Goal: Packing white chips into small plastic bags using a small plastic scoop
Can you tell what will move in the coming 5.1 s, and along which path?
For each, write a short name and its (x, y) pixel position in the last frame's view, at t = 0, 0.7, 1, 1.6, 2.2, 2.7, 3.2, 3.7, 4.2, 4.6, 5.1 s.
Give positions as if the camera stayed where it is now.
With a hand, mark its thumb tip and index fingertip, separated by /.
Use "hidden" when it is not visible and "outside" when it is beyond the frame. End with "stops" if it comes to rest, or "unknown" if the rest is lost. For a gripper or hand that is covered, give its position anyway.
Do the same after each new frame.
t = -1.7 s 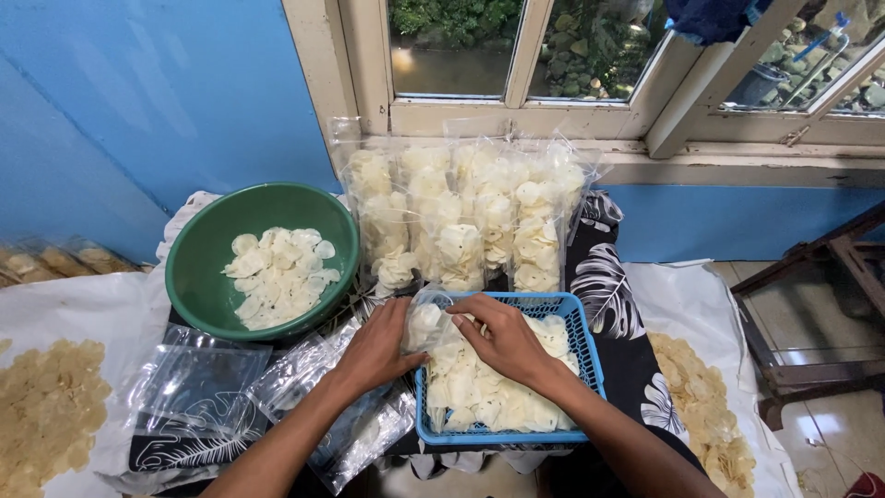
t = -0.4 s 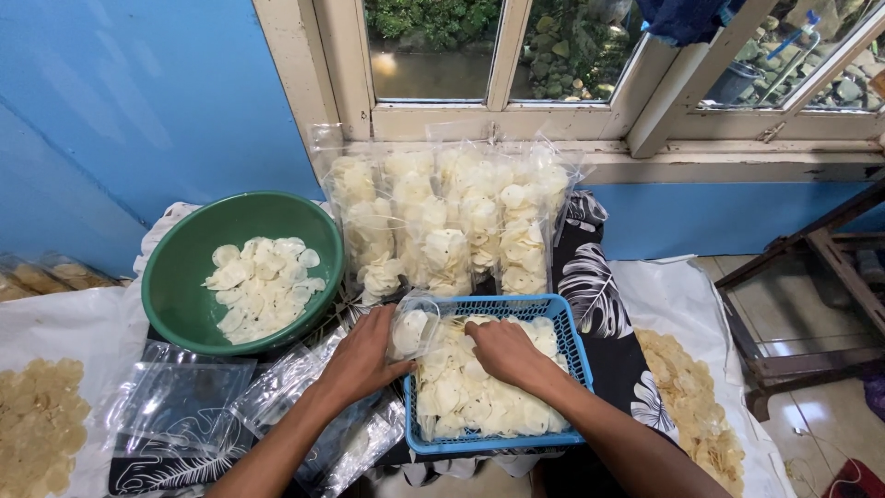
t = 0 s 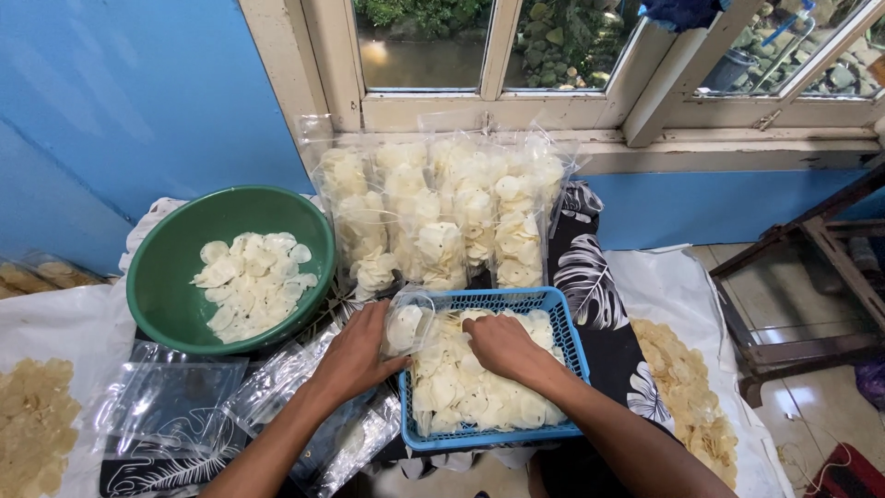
small clear plastic bag of chips: (407, 326) (407, 327) (408, 328) (409, 330) (408, 333) (410, 330) (402, 323) (380, 318) (390, 323) stops
few round white chips: hidden hidden hidden (479, 316) (470, 288) (438, 308) hidden hidden hidden hidden hidden
left hand: (405, 362)/(391, 310) (405, 364)/(392, 310) (405, 364)/(391, 311) (403, 366)/(390, 312) (405, 369)/(392, 313) (406, 369)/(394, 313) (404, 355)/(383, 298) (397, 353)/(368, 315) (408, 366)/(375, 309) (404, 357)/(375, 311) (406, 359)/(377, 316)
right hand: (475, 341)/(470, 333) (484, 339)/(481, 331) (484, 340)/(478, 328) (491, 313)/(489, 304) (484, 289)/(484, 278) (451, 318)/(445, 311) (461, 306)/(447, 300) (469, 327)/(466, 313) (469, 365)/(453, 330) (476, 327)/(470, 324) (451, 336)/(441, 323)

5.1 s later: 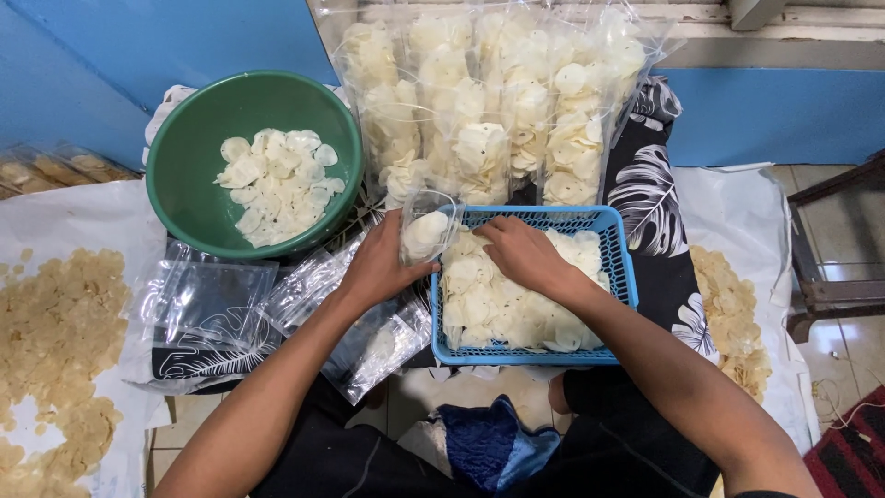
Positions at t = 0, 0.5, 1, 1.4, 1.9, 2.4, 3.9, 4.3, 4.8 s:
round white chip: hidden (485, 230) (508, 217) (507, 186) hidden hidden hidden hidden hidden
right hand: (489, 247)/(478, 233) (496, 238)/(494, 224) (515, 222)/(511, 214) (509, 198)/(512, 187) (479, 222)/(458, 211) (508, 252)/(503, 233) (489, 229)/(495, 232) (471, 217)/(476, 214) (459, 224)/(439, 195)

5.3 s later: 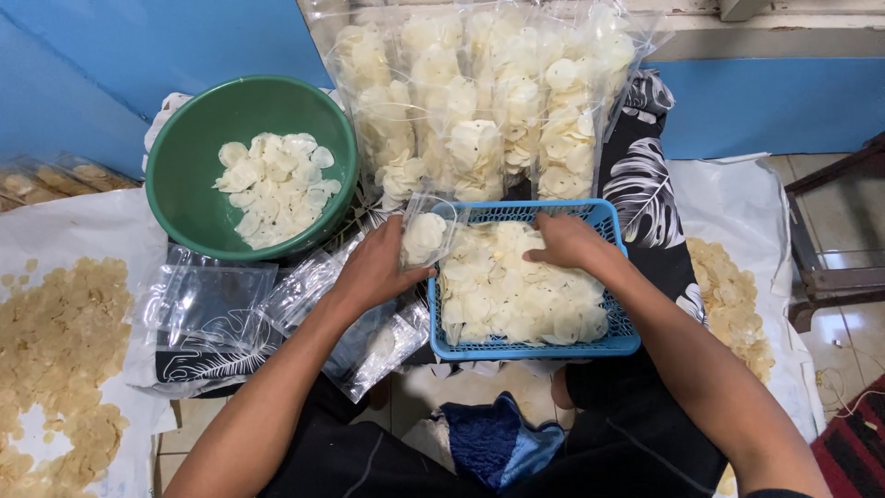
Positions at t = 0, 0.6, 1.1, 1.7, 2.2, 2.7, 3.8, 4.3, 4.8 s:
round white chip: hidden (525, 221) (521, 192) hidden hidden hidden hidden hidden hidden
round white chip: hidden hidden hidden hidden hidden hidden hidden (497, 195) (456, 209)
right hand: (527, 254)/(539, 230) (519, 223)/(520, 220) (514, 188)/(510, 167) (457, 197)/(434, 184) (500, 249)/(496, 233) (487, 239)/(482, 221) (480, 251)/(479, 234) (506, 191)/(504, 180) (461, 199)/(454, 185)

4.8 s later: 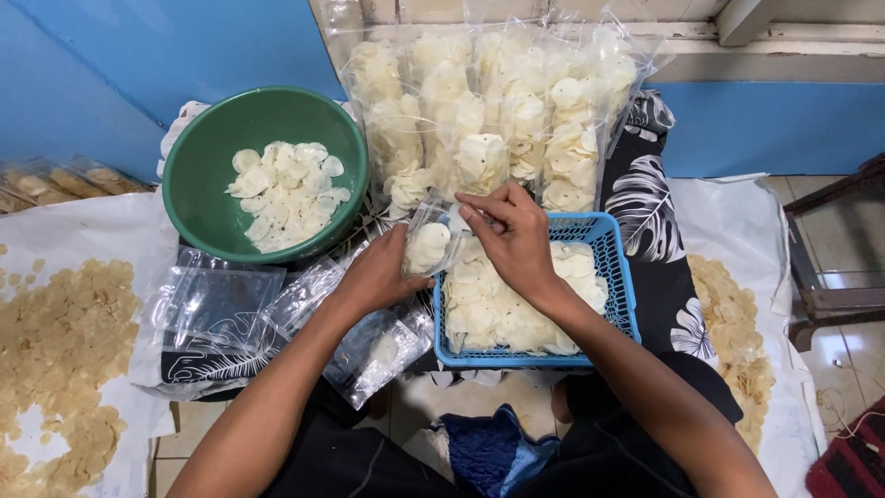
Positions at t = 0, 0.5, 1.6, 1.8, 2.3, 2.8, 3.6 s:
small clear plastic bag of chips: (430, 243) (406, 218) (435, 231) (437, 234) stops
left hand: (426, 284)/(406, 238) (424, 256)/(396, 208) (425, 263)/(402, 204) (405, 244)/(402, 199) (404, 240)/(401, 192) (403, 249)/(410, 199) (410, 248)/(404, 195)
right hand: (466, 208)/(459, 195) (515, 193)/(503, 182) (454, 248)/(455, 250) (457, 273)/(456, 274) (466, 271)/(460, 241) (468, 271)/(461, 266) (485, 262)/(455, 249)

